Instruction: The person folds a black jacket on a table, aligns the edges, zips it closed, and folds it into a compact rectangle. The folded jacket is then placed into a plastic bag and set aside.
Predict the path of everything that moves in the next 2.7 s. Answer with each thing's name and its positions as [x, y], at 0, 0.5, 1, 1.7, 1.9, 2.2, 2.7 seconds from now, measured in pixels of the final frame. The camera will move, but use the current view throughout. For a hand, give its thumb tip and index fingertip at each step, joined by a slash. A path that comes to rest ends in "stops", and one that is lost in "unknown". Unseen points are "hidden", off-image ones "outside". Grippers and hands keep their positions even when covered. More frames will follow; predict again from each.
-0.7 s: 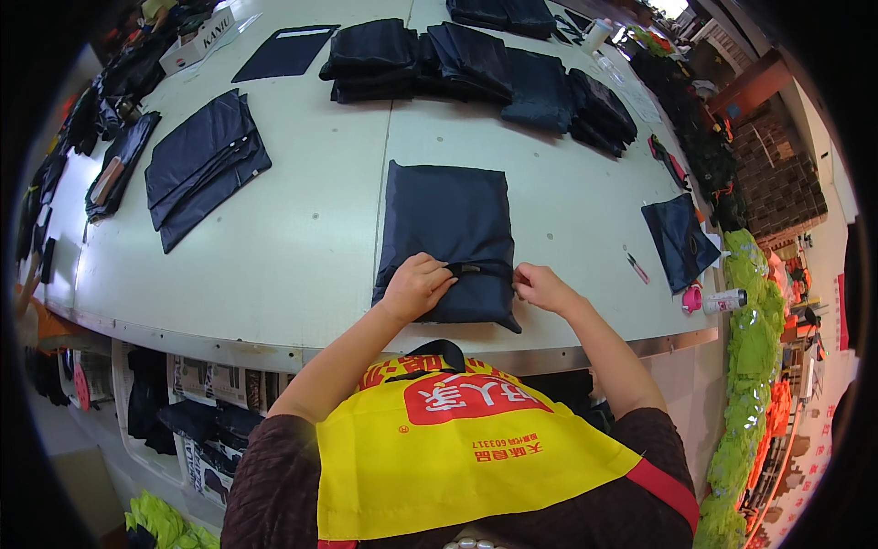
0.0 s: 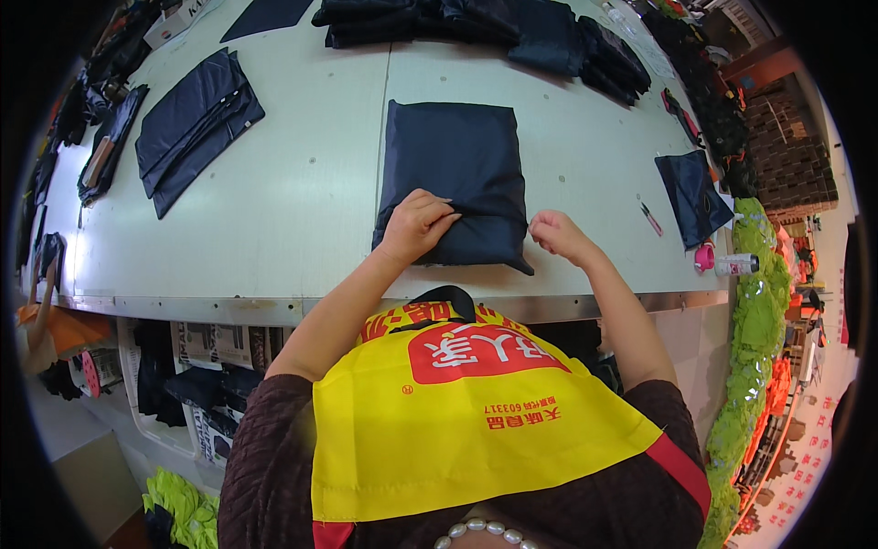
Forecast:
dark zippered pouch with printed HIMALAYA front: [454, 181] [455, 181] [455, 187] [462, 192] [460, 198] [450, 170] [379, 222]
left hand: [453, 217]/[450, 211] [415, 195]/[395, 174] [386, 203]/[407, 212] [392, 217]/[423, 238] [424, 229]/[427, 234] [443, 207]/[440, 199] [439, 249]/[411, 212]
right hand: [531, 228]/[533, 236] [495, 214]/[496, 216] [402, 224]/[407, 226] [402, 263]/[401, 260] [428, 276]/[431, 247] [500, 264]/[495, 214] [479, 211]/[479, 214]

